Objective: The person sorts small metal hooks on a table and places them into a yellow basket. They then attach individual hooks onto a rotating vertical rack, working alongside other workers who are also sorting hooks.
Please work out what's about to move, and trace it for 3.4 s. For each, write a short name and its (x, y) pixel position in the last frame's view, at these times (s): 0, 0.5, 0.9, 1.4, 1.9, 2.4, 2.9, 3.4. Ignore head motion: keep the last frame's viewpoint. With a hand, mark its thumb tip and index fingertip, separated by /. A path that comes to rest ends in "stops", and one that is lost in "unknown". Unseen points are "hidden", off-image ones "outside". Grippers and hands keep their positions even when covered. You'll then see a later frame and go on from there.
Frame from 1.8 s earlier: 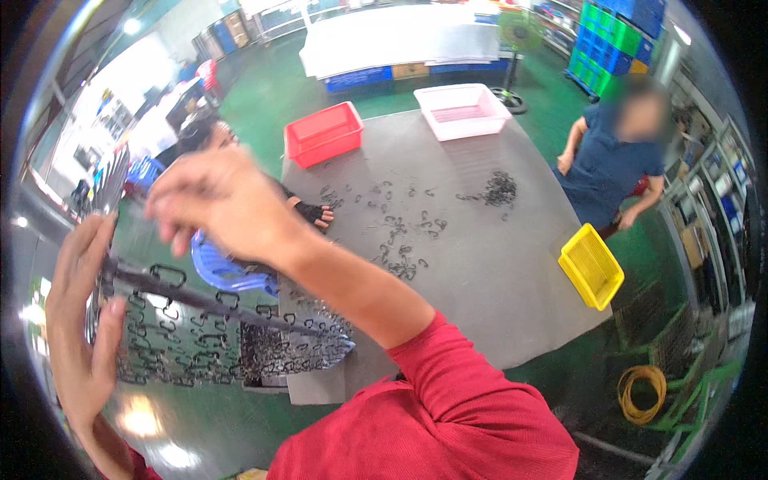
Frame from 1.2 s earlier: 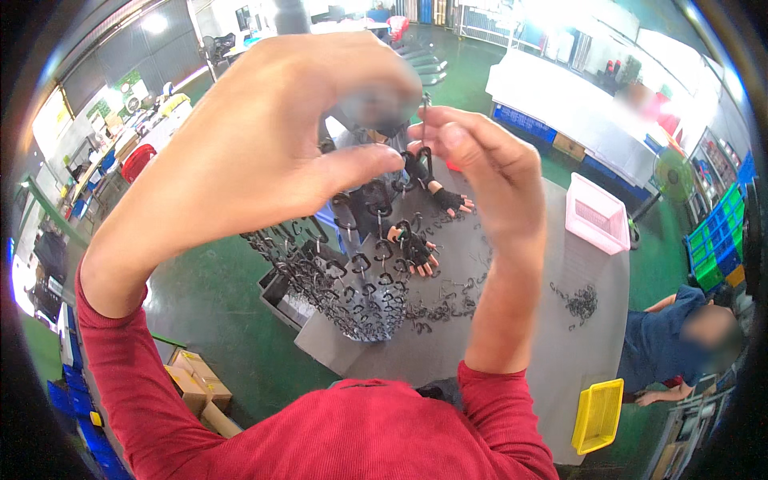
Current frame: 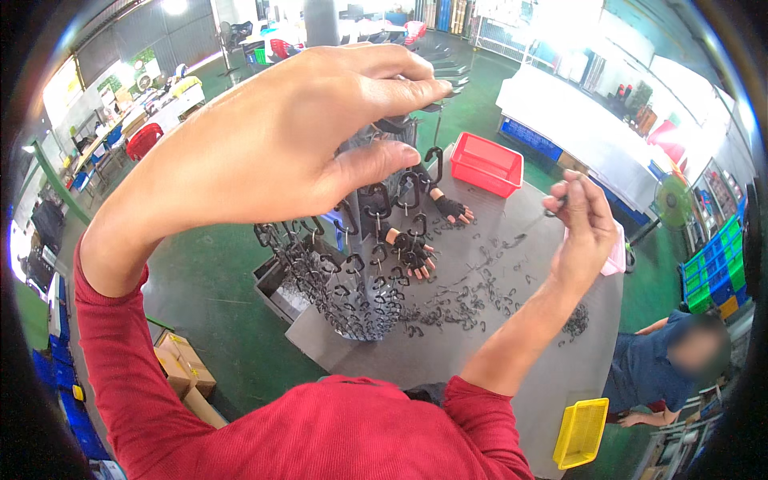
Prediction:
metal rack with spoked discs: (354, 246) (403, 227) (428, 276) (392, 266) (413, 267) (396, 258) (402, 262) (386, 251)
chain of black hooks: hidden hidden (444, 237) (507, 271) hidden hidden hidden hidden
left hand: (378, 156)/(445, 89) (387, 157)/(426, 84) (358, 171)/(408, 85) (306, 130)/(364, 63) (323, 145)/(392, 73) (306, 125)/(366, 65) (315, 134)/(372, 66) (287, 113)/(338, 59)
right hand: (579, 185)/(571, 174) (450, 136)/(444, 115) (431, 128)/(417, 131) (565, 154)/(556, 150) (448, 210)/(453, 190) (441, 237)/(445, 224) (431, 252)/(436, 239) (461, 278)/(467, 267)

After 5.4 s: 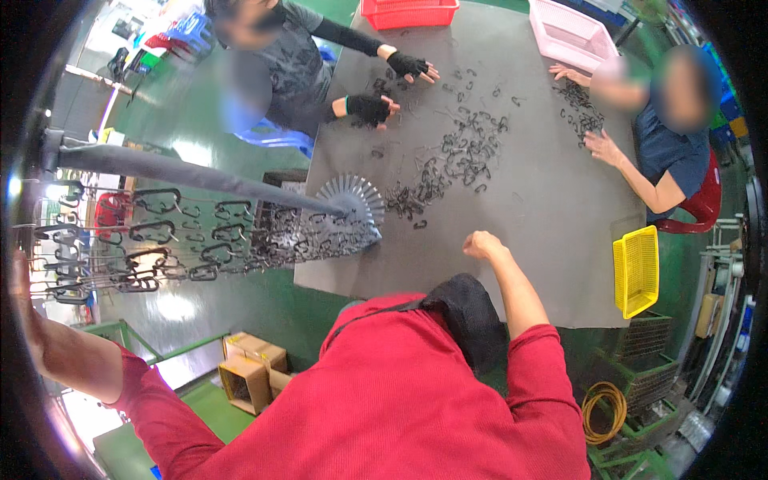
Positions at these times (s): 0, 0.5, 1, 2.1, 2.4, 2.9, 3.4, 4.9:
metal rack with spoked discs: hidden hidden hidden (78, 372) (84, 341) (83, 337) (83, 345) (79, 317)
chain of black hooks: hidden hidden hidden (80, 174) (376, 36) hidden hidden hidden
right hand: (466, 255)/(463, 248) (420, 240)/(416, 218) (263, 97)/(248, 64) unknown

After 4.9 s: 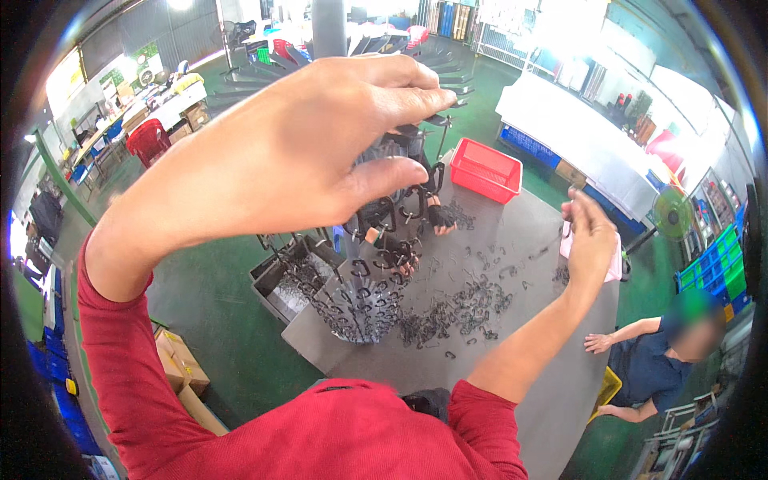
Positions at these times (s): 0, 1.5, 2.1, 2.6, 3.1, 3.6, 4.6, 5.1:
metal rack with spoked discs: (354, 250) (360, 245) (362, 248) (342, 245) (350, 265) (372, 274) (335, 245) (336, 235)
chain of black hooks: hidden (433, 185) (440, 238) hidden hidden hidden hidden hidden
chain of black hooks: hidden hidden hidden (417, 181) (454, 207) (550, 292) hidden hidden
left hand: (391, 168)/(447, 94) (427, 167)/(460, 103) (412, 192)/(470, 121) (417, 192)/(444, 101) (368, 198)/(459, 122) (421, 173)/(489, 101) (376, 152)/(441, 95) (347, 185)/(428, 112)
right hand: (573, 198)/(574, 189) (538, 185)/(539, 171) (487, 146)/(476, 135) (536, 179)/(540, 162) (467, 152)/(455, 140) (589, 224)/(596, 207) (564, 205)/(573, 189) (432, 140)/(413, 130)

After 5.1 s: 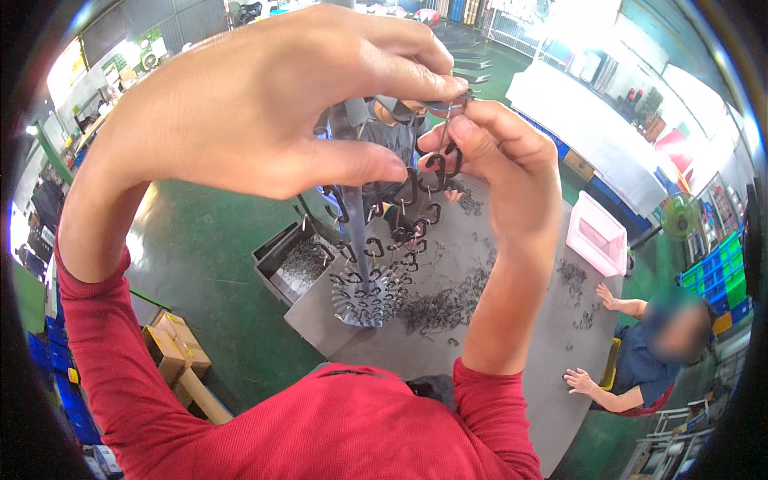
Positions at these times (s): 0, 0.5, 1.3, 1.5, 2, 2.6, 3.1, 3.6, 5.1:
metal rack with spoked discs: (355, 222) (353, 217) (340, 223) (334, 229) (346, 229) (355, 222) (358, 220) (361, 223) (382, 215)
chain of black hooks: (449, 168) (550, 245) hidden hidden hidden hidden hidden hidden hidden
chain of black hooks: hidden (445, 155) (449, 214) (543, 241) hidden hidden hidden hidden hidden
chain of black hooks: hidden hidden hidden (427, 152) (439, 164) (559, 250) hidden hidden hidden
chain of black hooks: hidden hidden hidden hidden hidden (463, 172) (470, 172) (561, 268) hidden
left hand: (369, 166)/(463, 90) (363, 139)/(449, 68) (356, 173)/(451, 98) (362, 141)/(437, 67) (373, 168)/(445, 79) (346, 137)/(488, 82) (380, 104)/(485, 94) (378, 94)/(510, 74) (422, 82)/(519, 86)
right hand: (460, 121)/(440, 109) (587, 192)/(590, 178) (521, 151)/(508, 138) (599, 188)/(594, 177) (459, 120)/(440, 105) (606, 191)/(609, 180) (494, 129)/(475, 116) (598, 185)/(609, 172) (512, 129)/(492, 115)

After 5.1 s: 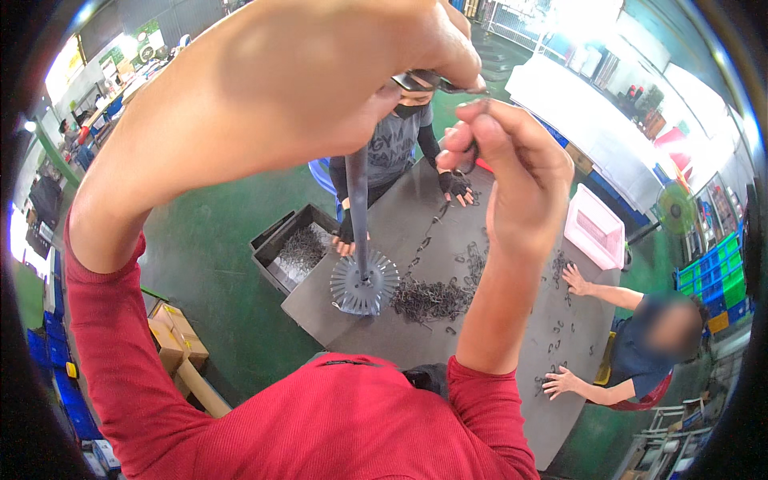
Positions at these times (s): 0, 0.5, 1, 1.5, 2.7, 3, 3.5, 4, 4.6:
metal rack with spoked discs: (358, 198) (348, 209) (345, 212) (191, 146) (104, 171) (94, 211) (95, 221) (101, 223) hidden
right hand: (487, 120)/(469, 106) (583, 200)/(592, 184) (313, 125)/(326, 141) (207, 78)/(220, 95) (141, 201)/(142, 188) (166, 205)/(168, 200) (169, 200)/(171, 197) (201, 192)/(204, 190) (202, 225)/(212, 223)

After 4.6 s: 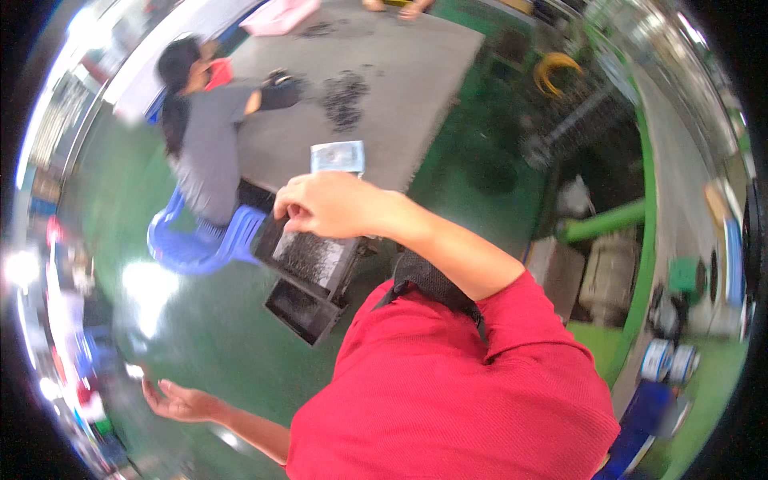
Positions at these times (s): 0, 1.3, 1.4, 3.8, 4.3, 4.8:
metal rack loaded with hooks: (582, 120) (612, 93) (612, 94) hidden hidden (318, 19)
rectangular metal base plate: (337, 158) hidden hidden (351, 171) hidden hidden
left hand: (161, 388)/(147, 387) (471, 59)/(478, 58) (473, 57)/(480, 56) (371, 191)/(366, 198) (420, 216)/(414, 220) (436, 70)/(425, 64)
right hand: (294, 232)/(289, 217) (639, 61)/(642, 64) (639, 61)/(641, 64) unknown

